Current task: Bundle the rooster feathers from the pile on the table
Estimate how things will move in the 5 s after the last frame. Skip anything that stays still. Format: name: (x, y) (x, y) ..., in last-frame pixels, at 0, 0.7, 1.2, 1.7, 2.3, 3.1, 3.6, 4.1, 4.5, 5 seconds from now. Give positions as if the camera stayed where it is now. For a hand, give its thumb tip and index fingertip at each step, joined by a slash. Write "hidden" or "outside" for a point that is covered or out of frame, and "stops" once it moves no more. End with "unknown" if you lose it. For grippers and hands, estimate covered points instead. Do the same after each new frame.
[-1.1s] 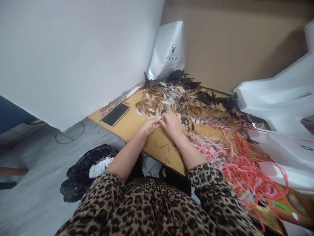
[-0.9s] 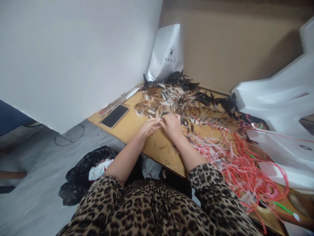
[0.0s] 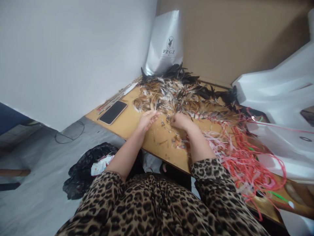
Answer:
bunch of brown rooster feathers: (154, 106) (158, 108) (158, 109) (157, 108) (159, 108) (162, 107) (162, 108) (148, 104) (143, 103) (143, 103)
left hand: (156, 111)/(157, 112) (159, 116)/(160, 116) (160, 117)/(161, 117) (158, 116)/(159, 115) (161, 116)/(162, 116) (163, 117)/(163, 118) (163, 116)/(162, 118) (152, 109)/(153, 109) (147, 108)/(148, 107) (148, 108)/(149, 108)
right hand: (174, 123)/(173, 125) (169, 110)/(170, 110) (169, 108)/(170, 109) (162, 113)/(163, 114) (162, 112)/(163, 114) (160, 114)/(163, 115) (160, 113)/(164, 116) (171, 112)/(171, 113) (167, 113)/(167, 112) (163, 111)/(164, 112)

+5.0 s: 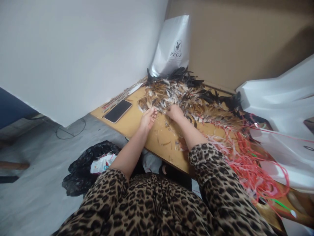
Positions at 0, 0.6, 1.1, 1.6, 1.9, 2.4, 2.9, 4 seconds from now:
bunch of brown rooster feathers: (149, 103) (152, 104) (156, 104) (156, 105) (154, 104) (160, 106) (163, 109) (169, 108)
left hand: (154, 109)/(155, 108) (157, 110)/(157, 110) (159, 111)/(159, 111) (160, 112)/(161, 112) (158, 111)/(159, 110) (162, 114)/(163, 114) (165, 116)/(167, 116) (168, 117)/(168, 119)
right hand: (167, 113)/(168, 113) (178, 115)/(178, 115) (177, 124)/(176, 125) (180, 121)/(180, 121) (182, 125)/(182, 125) (174, 112)/(174, 113) (169, 112)/(168, 113) (168, 113)/(168, 116)

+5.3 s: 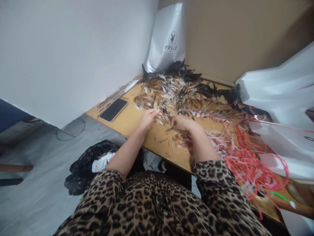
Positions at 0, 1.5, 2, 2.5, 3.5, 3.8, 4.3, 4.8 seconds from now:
bunch of brown rooster feathers: (156, 104) (162, 106) (161, 106) (160, 105) (161, 106) (163, 105) (165, 105) (155, 103)
right hand: (175, 128)/(173, 127) (166, 111)/(167, 114) (174, 127)/(176, 127) (175, 114)/(176, 115) (165, 110)/(165, 111) (164, 110)/(165, 113) (164, 110)/(166, 112) (170, 122)/(170, 122)

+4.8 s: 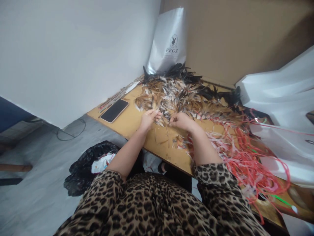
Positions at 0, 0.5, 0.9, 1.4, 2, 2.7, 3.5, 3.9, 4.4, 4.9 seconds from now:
bunch of brown rooster feathers: (156, 104) (158, 105) (164, 107) (165, 107) (156, 104) (158, 106) (162, 107) stops
left hand: (159, 111)/(159, 112) (161, 112)/(162, 113) (164, 115)/(165, 116) (165, 115)/(165, 118) (159, 111)/(159, 113) (161, 112)/(161, 114) (163, 114)/(163, 117) stops
right hand: (170, 124)/(171, 124) (170, 114)/(172, 116) (165, 111)/(167, 114) (164, 112)/(165, 114) (167, 117)/(165, 119) (170, 111)/(171, 113) (164, 113)/(164, 114) (164, 113)/(166, 115) (164, 114)/(165, 112) (165, 114)/(166, 116)

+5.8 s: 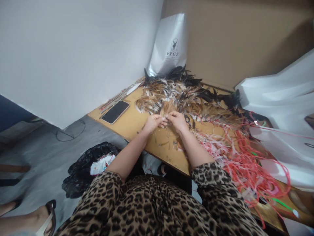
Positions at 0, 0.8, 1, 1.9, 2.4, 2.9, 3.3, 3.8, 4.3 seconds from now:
bunch of brown rooster feathers: (167, 108) (169, 109) (169, 110) (166, 109) (161, 108) (162, 108) (166, 109) (155, 106) (157, 107)
left hand: (167, 118)/(166, 120) (167, 119)/(166, 121) (167, 120)/(167, 123) (165, 117)/(164, 121) (163, 115)/(163, 118) (162, 114)/(162, 117) (166, 118)/(165, 122) (158, 112)/(159, 113) (160, 113)/(161, 114)
right hand: (165, 115)/(168, 117) (164, 115)/(167, 118) (166, 116)/(170, 121) (166, 113)/(167, 113) (167, 112)/(169, 115) (165, 113)/(166, 114) (165, 114)/(168, 117) (168, 118)/(168, 119) (168, 120)/(168, 122)

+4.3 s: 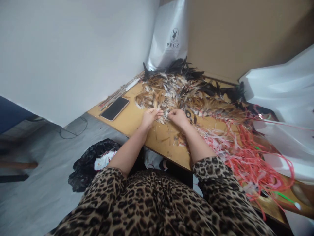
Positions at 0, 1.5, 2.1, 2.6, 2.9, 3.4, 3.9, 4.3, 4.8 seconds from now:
bunch of brown rooster feathers: (156, 103) (162, 104) (164, 103) (167, 103) (167, 103) (168, 104) (165, 105) (166, 106) (168, 103)
left hand: (160, 109)/(161, 110) (163, 111)/(164, 113) (165, 111)/(164, 114) (166, 113)/(166, 115) (166, 113)/(166, 115) (166, 113)/(166, 116) (163, 111)/(164, 110) (164, 112)/(166, 113) (167, 114)/(167, 117)
right hand: (169, 116)/(168, 117) (165, 110)/(167, 111) (164, 111)/(167, 112) (165, 110)/(168, 112) (165, 110)/(167, 113) (166, 110)/(167, 112) (164, 114)/(163, 111) (164, 114)/(165, 112) (165, 110)/(168, 114)

